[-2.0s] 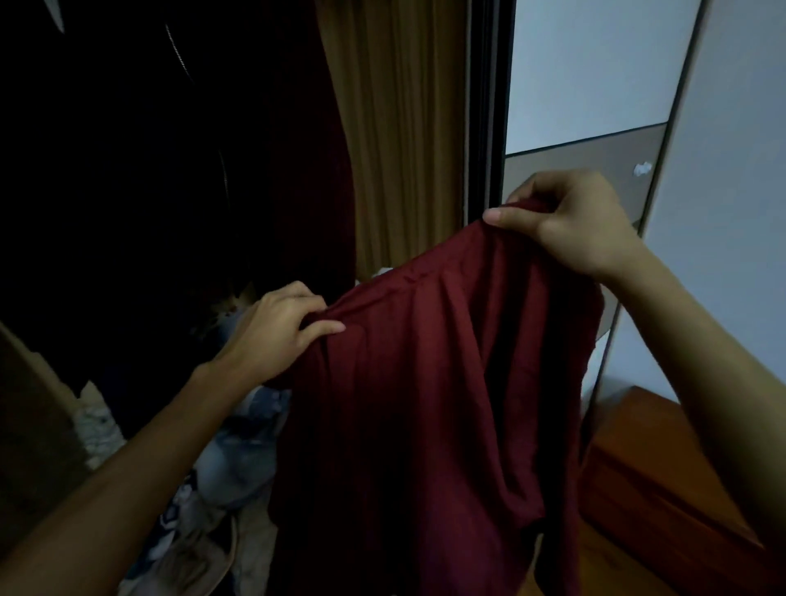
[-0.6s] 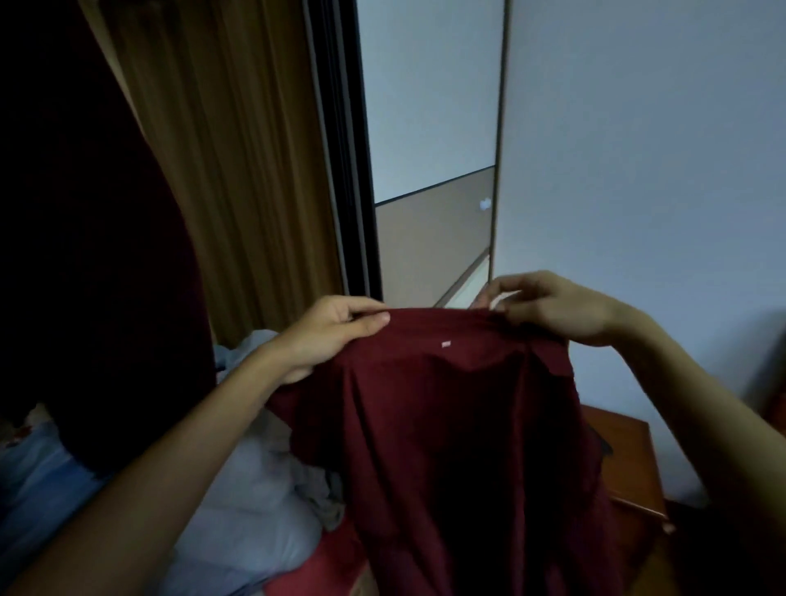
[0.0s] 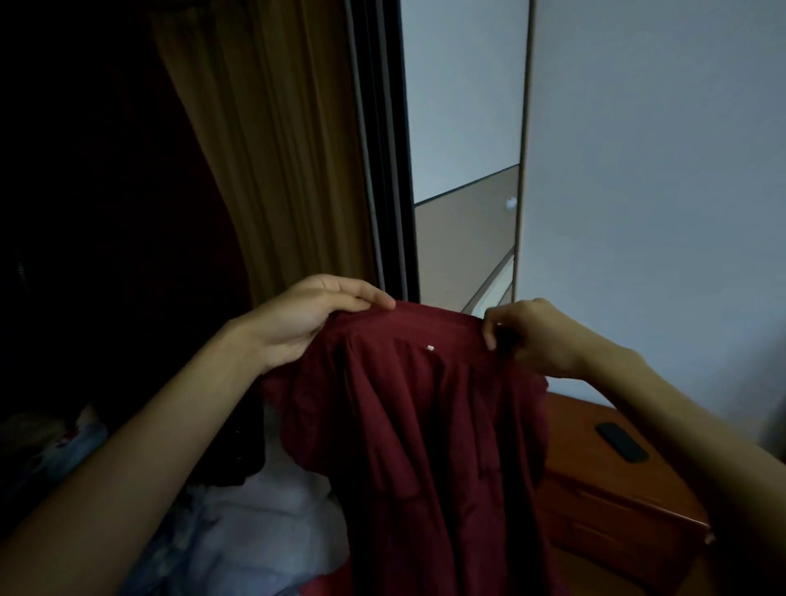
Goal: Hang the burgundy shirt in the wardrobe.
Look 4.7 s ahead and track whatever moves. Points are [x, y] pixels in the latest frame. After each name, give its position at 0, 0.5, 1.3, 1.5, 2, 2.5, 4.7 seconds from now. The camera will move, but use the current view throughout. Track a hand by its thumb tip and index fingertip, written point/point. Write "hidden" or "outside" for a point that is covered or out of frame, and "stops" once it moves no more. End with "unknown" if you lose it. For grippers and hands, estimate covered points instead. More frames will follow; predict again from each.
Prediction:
burgundy shirt: [430, 455] [372, 449] [235, 325] [137, 285] outside outside hidden
left hand: [368, 312]/[394, 316] [303, 359]/[265, 355] [102, 146]/[151, 174] outside/[34, 88] outside unknown
right hand: [522, 348]/[495, 351] [411, 336]/[421, 322] [101, 60]/[143, 110] outside unknown

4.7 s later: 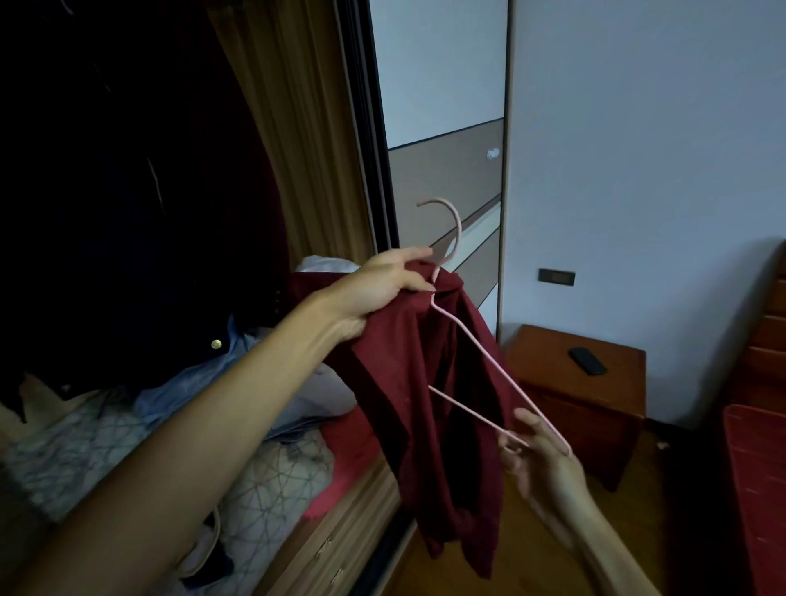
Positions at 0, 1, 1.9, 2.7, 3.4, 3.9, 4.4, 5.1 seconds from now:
burgundy shirt: hidden [374, 494] [501, 486] [517, 458] [504, 430] [472, 426] [461, 420] [447, 420]
pink clothes hanger: hidden [342, 395] [394, 335] [457, 361] [371, 323] [352, 323] [346, 325] [422, 339]

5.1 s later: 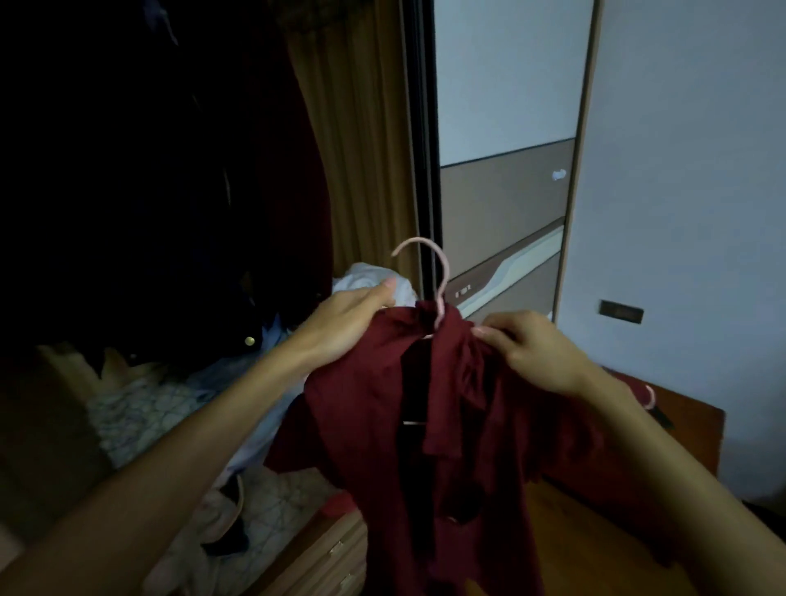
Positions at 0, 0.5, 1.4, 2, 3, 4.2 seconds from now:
burgundy shirt: [448, 449] hidden hidden [157, 73] [149, 119] hidden
pink clothes hanger: [430, 362] hidden hidden outside outside hidden

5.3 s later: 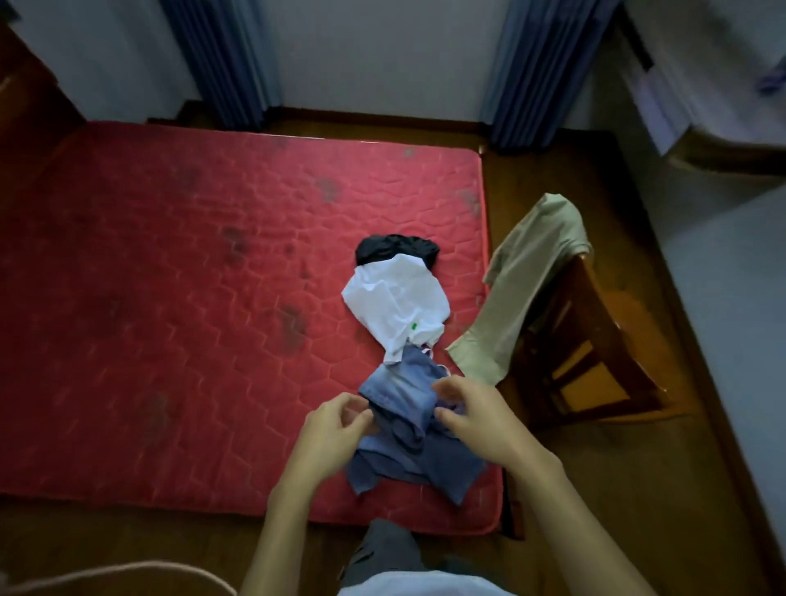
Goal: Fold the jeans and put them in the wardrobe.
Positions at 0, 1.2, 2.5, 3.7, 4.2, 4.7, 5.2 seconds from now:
blue jeans: [411, 424] [426, 393] [212, 555] outside outside outside outside
left hand: [368, 414]/[370, 408] [411, 381]/[416, 385] outside outside outside outside outside
right hand: [439, 410]/[432, 389] [454, 452]/[457, 439] [308, 403]/[310, 428] outside [92, 197]/[79, 194] [43, 75]/outside outside

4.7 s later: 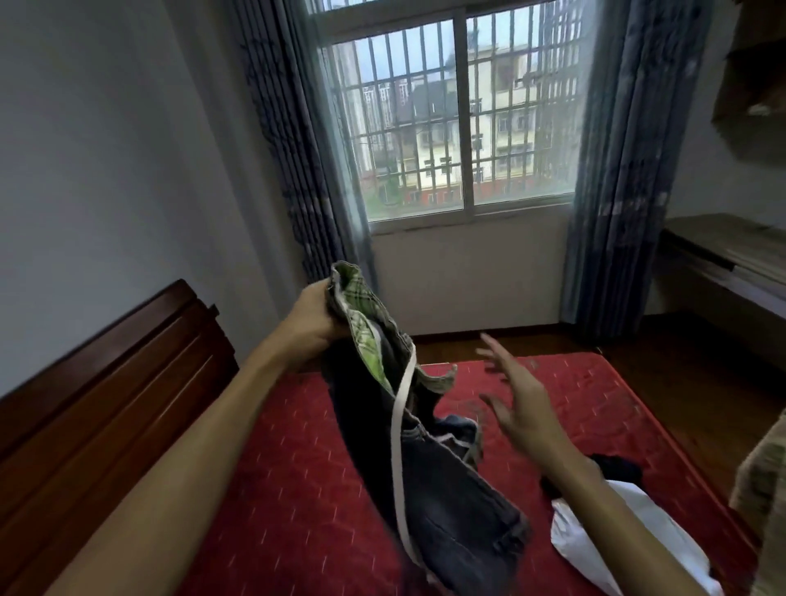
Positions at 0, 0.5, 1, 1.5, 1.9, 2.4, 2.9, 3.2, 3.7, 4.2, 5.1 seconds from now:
blue jeans: [424, 467] [358, 453] [423, 385] [477, 360] [518, 410] [531, 414] [500, 428] [480, 431] [443, 419] [413, 419] [324, 288]
left hand: [367, 330]/[362, 316] [379, 307]/[383, 291] [366, 453]/[356, 355] [419, 374]/[417, 351] [399, 431]/[422, 363] [423, 383]/[445, 374] [398, 338]/[401, 346] [373, 317]/[368, 321] [395, 266]/[426, 279] [362, 312]/[349, 306] [290, 212]/[281, 201]
right hand: [480, 398]/[486, 333] [386, 306]/[414, 288] [418, 250]/[445, 227] [504, 202]/[540, 177] [533, 225]/[560, 199] [586, 237]/[614, 219] [549, 299]/[550, 295] [533, 283]/[559, 290] [388, 273]/[410, 272] [428, 286]/[422, 287] [360, 216]/[358, 204]

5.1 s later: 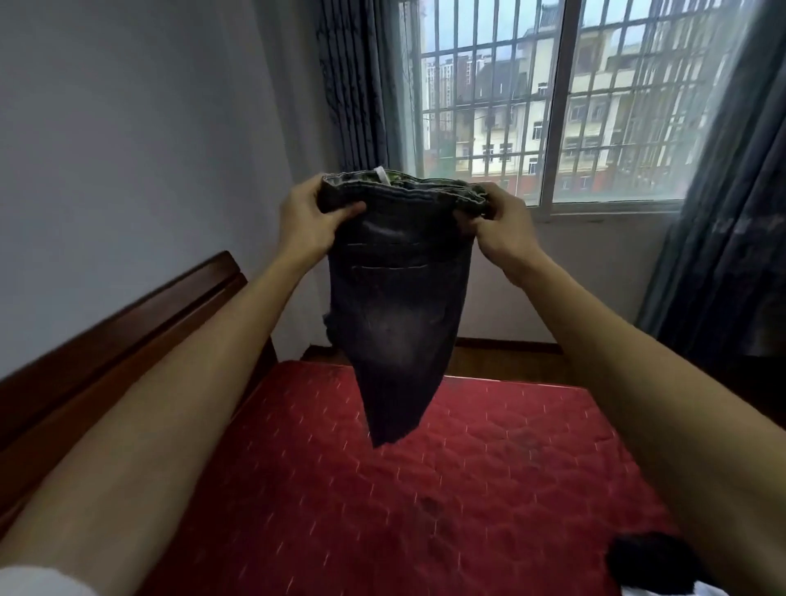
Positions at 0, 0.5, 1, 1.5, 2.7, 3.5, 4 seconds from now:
blue jeans: [395, 313] [405, 514] outside outside outside outside outside
left hand: [364, 204]/[353, 186] [371, 508]/[361, 490] outside outside outside outside outside
right hand: [460, 218]/[458, 201] [476, 521]/[464, 493] outside outside outside outside outside

